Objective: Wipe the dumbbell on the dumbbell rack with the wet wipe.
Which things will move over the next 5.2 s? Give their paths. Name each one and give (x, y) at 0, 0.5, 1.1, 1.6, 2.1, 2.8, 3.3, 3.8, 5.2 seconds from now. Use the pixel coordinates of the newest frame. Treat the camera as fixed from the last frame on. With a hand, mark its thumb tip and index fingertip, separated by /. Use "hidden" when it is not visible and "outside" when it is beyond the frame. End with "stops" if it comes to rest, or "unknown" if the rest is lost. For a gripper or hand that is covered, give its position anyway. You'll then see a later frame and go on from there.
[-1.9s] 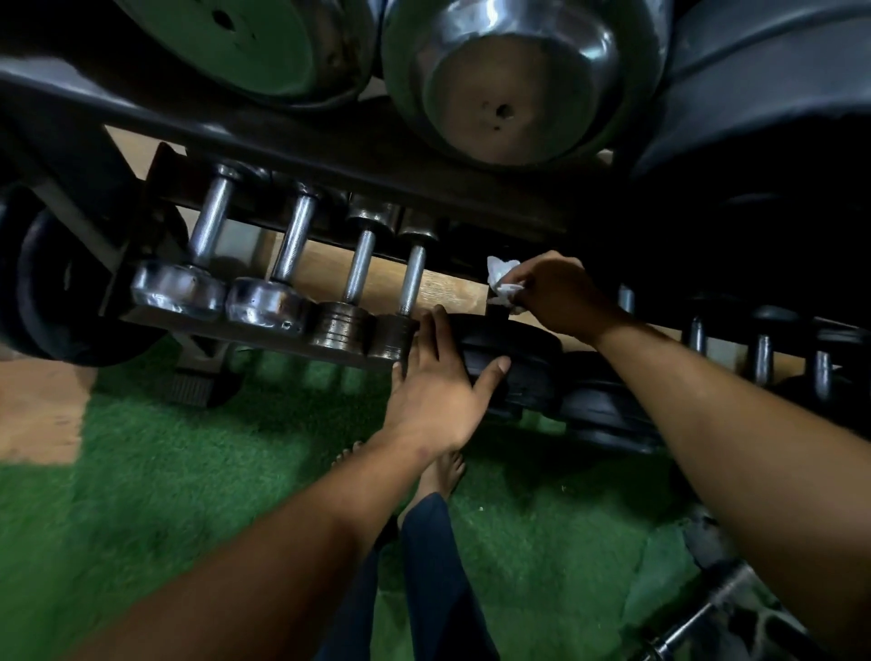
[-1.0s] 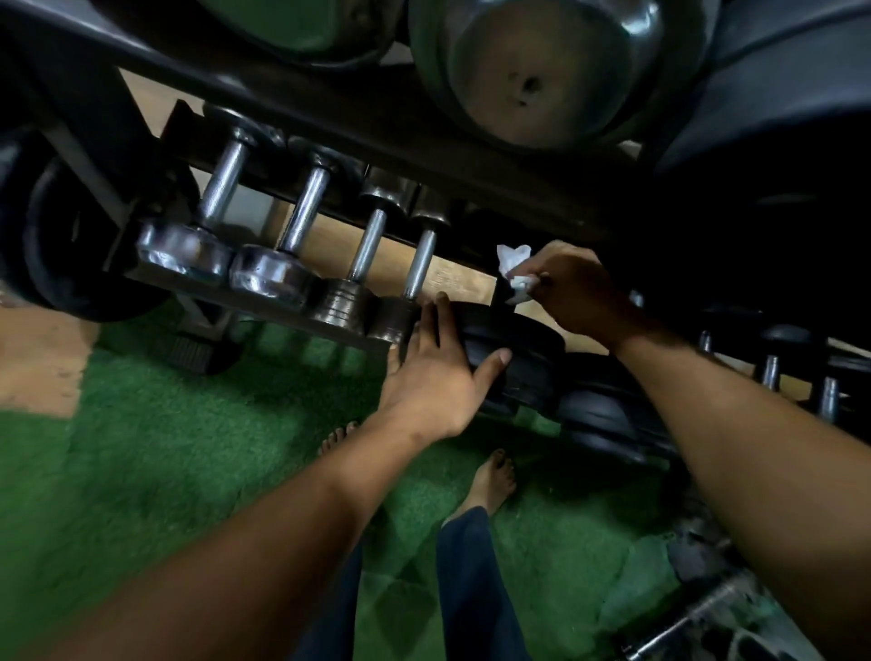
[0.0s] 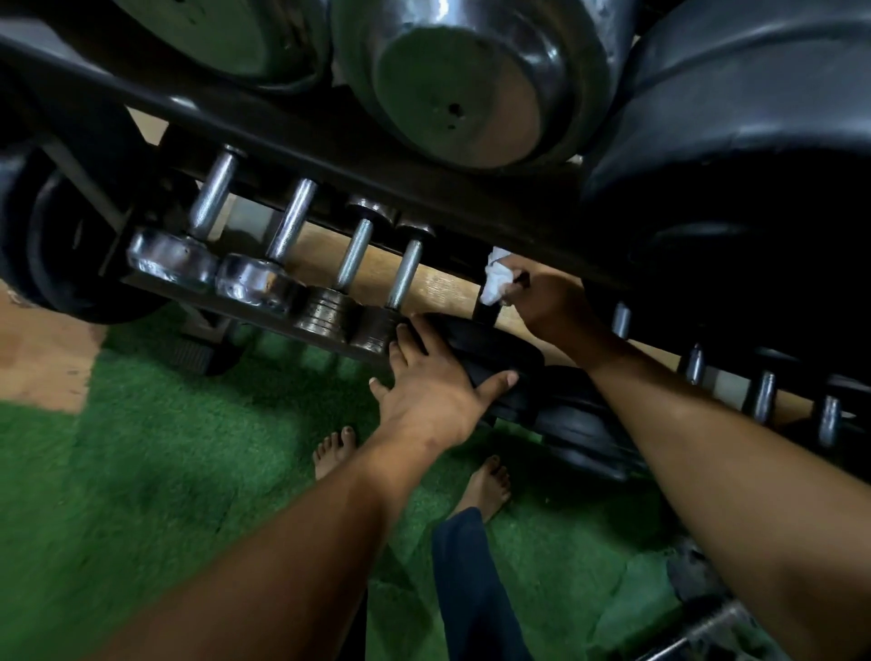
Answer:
white wet wipe: (497, 277) (508, 280) (504, 308) (478, 268) hidden hidden (515, 283) (553, 293) (630, 352)
left hand: (516, 370)/(410, 308) (514, 370)/(410, 308) (514, 370)/(411, 309) (514, 369)/(411, 308) (512, 369)/(410, 310) (512, 370)/(411, 309) (514, 370)/(412, 310) (516, 369)/(415, 307) (640, 441)/(569, 367)
right hand: (509, 290)/(500, 286) (509, 298)/(502, 289) (490, 324)/(492, 329) (479, 278)/(479, 286) (470, 312)/(461, 324) (506, 334)/(497, 348) (509, 293)/(510, 276) (565, 315)/(554, 303) (624, 365)/(624, 368)

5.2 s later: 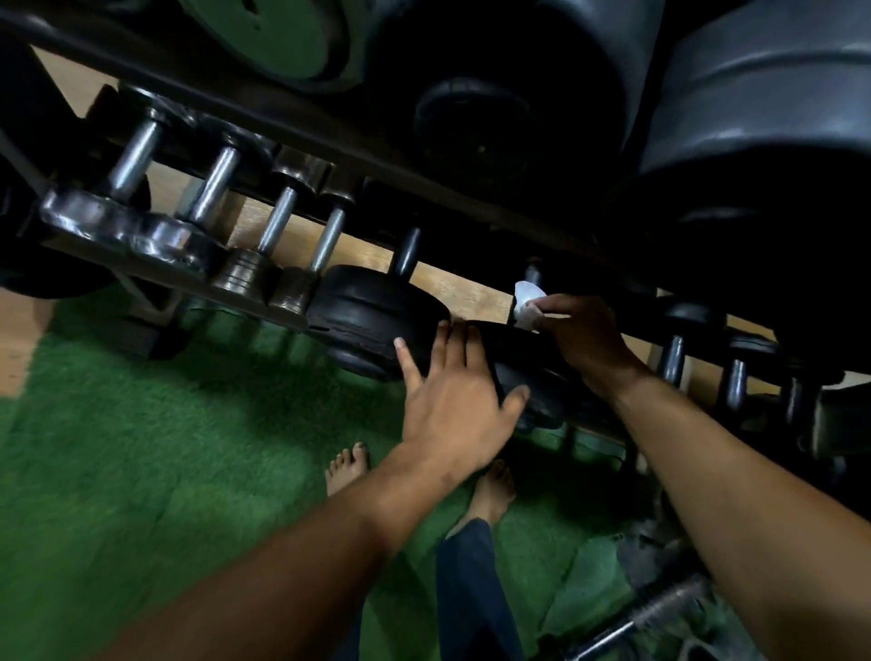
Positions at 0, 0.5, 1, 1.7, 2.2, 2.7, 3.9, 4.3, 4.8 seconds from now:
white wet wipe: (527, 303) (516, 314) (508, 318) (524, 288) (532, 280) (541, 301) (546, 298) (506, 294) (526, 305)
left hand: (524, 377)/(464, 313) (553, 374)/(469, 313) stops
right hand: (523, 316)/(522, 318) (540, 327)/(521, 321) (546, 325)/(509, 326) (538, 298)/(519, 306) (546, 280)/(540, 273) (540, 306)/(534, 289) (550, 308)/(548, 312) (515, 289)/(515, 286) (518, 314)/(515, 322)

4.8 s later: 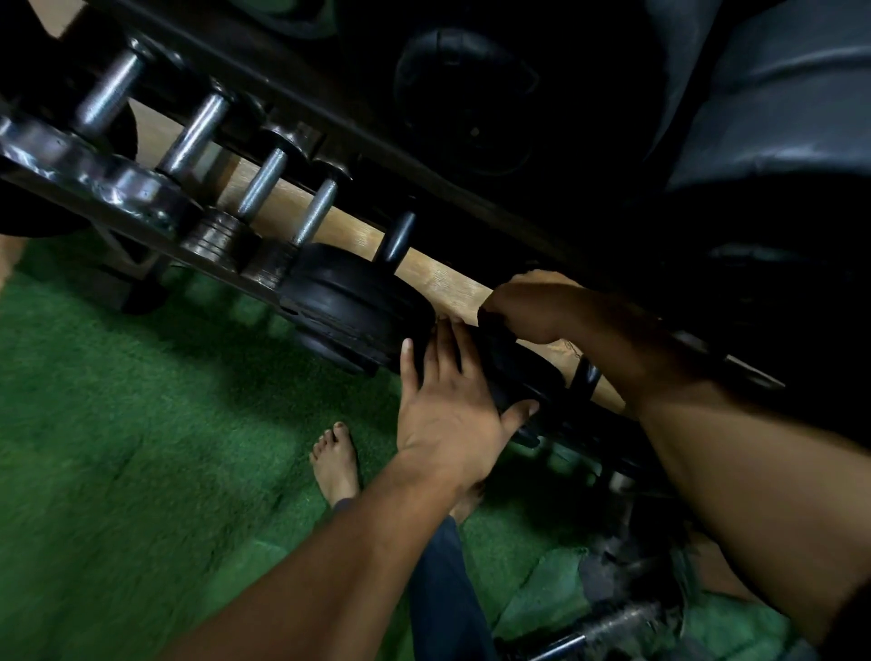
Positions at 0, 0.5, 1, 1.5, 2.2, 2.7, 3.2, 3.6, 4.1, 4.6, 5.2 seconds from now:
white wet wipe: (519, 311) (539, 324) (532, 330) (525, 336) (527, 291) (527, 323) (607, 359) (623, 366) (602, 380) (589, 379) (600, 358)
left hand: (536, 391)/(453, 310) (536, 390)/(454, 310) (535, 392)/(454, 310) (536, 394)/(454, 312) (536, 394)/(455, 311) (534, 397)/(453, 314) (537, 411)/(470, 326) (616, 497)/(588, 408) (602, 496)/(592, 415) (595, 497)/(593, 413) (584, 486)/(596, 413)
right hand: (508, 320)/(504, 328) (542, 328)/(532, 323) (519, 343)/(505, 343) (519, 340)/(509, 337) (538, 301)/(524, 284) (549, 341)/(532, 331) (609, 366)/(601, 354) (631, 379)/(627, 364) (617, 389)/(598, 366) (599, 387)/(586, 382) (606, 367)/(593, 355)

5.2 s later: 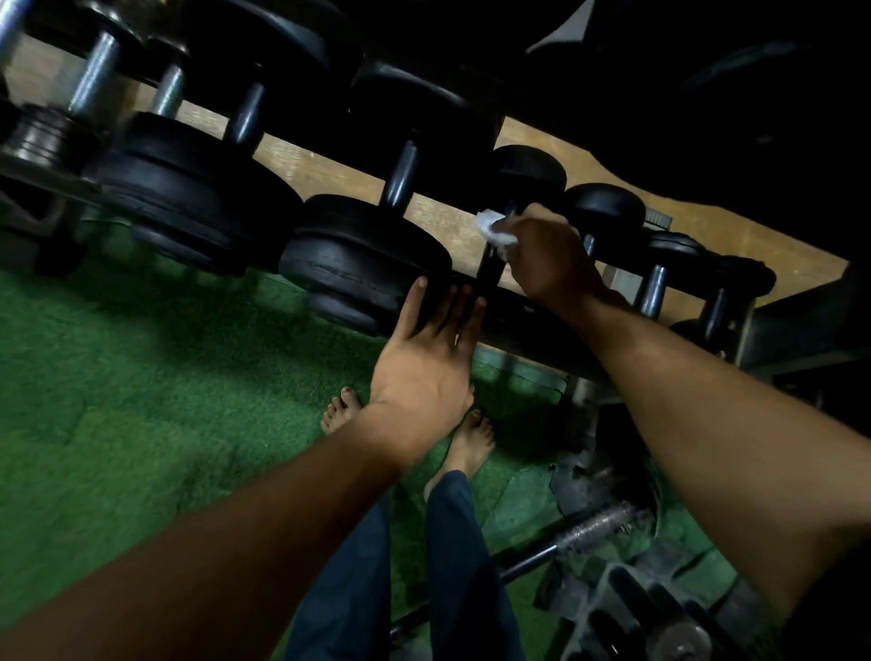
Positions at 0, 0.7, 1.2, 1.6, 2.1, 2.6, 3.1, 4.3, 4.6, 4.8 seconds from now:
white wet wipe: (494, 230) (511, 253) (504, 270) (503, 276) (521, 223) (474, 246) (478, 251) (528, 222) (522, 237) (543, 259)
left hand: (478, 364)/(478, 280) (478, 365)/(476, 280) (479, 369)/(478, 281) (479, 369)/(479, 281) (480, 368)/(479, 282) (477, 368)/(478, 280) (480, 364)/(479, 278) (476, 363)/(476, 278) (484, 372)/(476, 283) (501, 372)/(478, 285)
right hand: (498, 237)/(490, 231) (498, 265)/(510, 257) (500, 276)/(503, 279) (516, 280)/(507, 294) (516, 230)/(518, 230) (492, 252)/(483, 255) (505, 256)/(482, 257) (521, 239)/(516, 223) (520, 248)/(516, 231) (540, 265)/(534, 250)

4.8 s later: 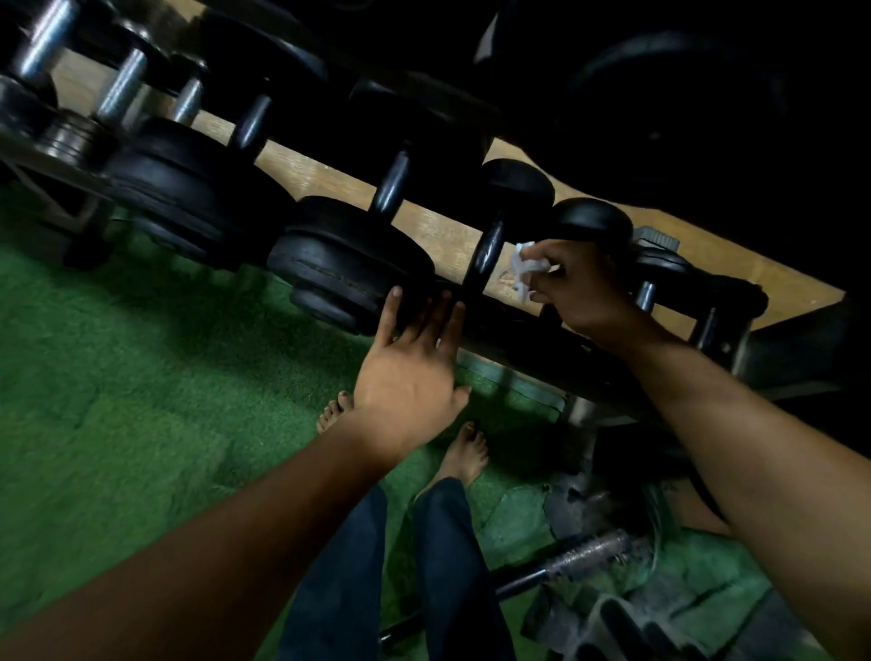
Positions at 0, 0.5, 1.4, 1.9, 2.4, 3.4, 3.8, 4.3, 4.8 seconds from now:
white wet wipe: (527, 268) (580, 288) (552, 293) (556, 278) (551, 296) (596, 265) (584, 300) (532, 314) (617, 308)
left hand: (476, 376)/(457, 289) (549, 393)/(537, 315) (524, 400)/(533, 317) (526, 399)/(531, 314) (560, 385)/(530, 312) (570, 350)/(525, 301) (569, 353)/(526, 306) (567, 353)/(524, 306) (606, 377)/(568, 313)
right hand: (524, 275)/(518, 259) (585, 303)/(572, 298) (557, 306)/(556, 308) (565, 296)/(560, 292) (559, 309)/(546, 306) (597, 274)/(579, 270) (578, 324)/(570, 311) (575, 316)/(562, 323) (626, 321)/(628, 319)

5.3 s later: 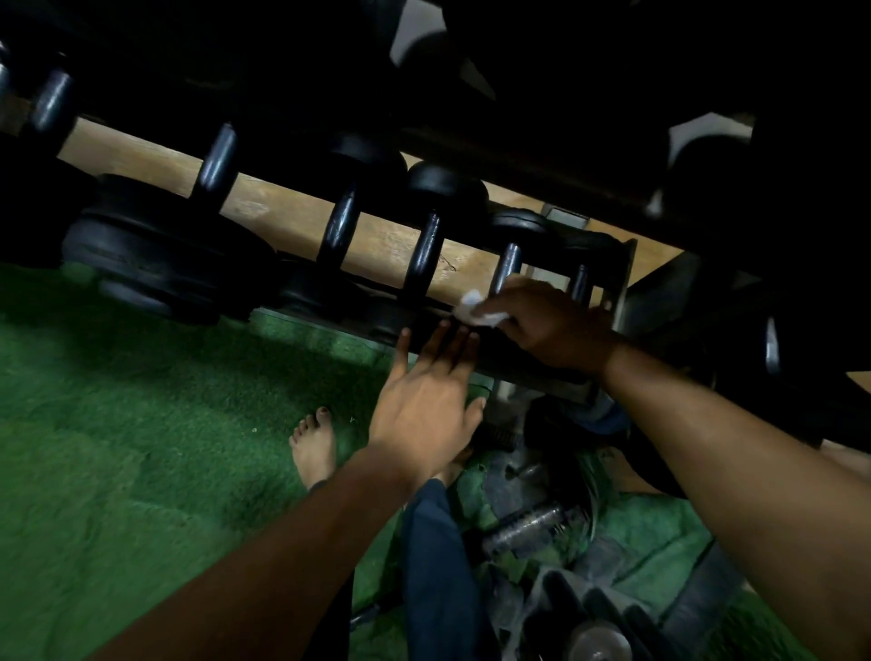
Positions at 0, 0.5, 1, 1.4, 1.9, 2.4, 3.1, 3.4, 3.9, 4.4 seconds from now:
white wet wipe: (478, 309) (482, 301) (501, 261) (519, 299) (515, 311) (527, 271) (527, 271) (486, 292) (530, 285) (587, 276)
left hand: (487, 389)/(472, 319) (483, 389)/(472, 321) (484, 387)/(473, 321) (487, 387)/(473, 321) (485, 386)/(473, 319) (485, 386)/(472, 319) (485, 387)/(474, 321) (482, 385)/(472, 320) (485, 382)/(474, 318) (561, 415)/(553, 355)
right hand: (500, 325)/(479, 310) (501, 315)/(482, 309) (513, 283)/(500, 266) (512, 306)/(513, 316) (522, 327)/(517, 321) (527, 290)/(527, 263) (522, 288)/(509, 271) (512, 312)/(494, 290) (521, 317)/(521, 315) (586, 265)/(585, 276)

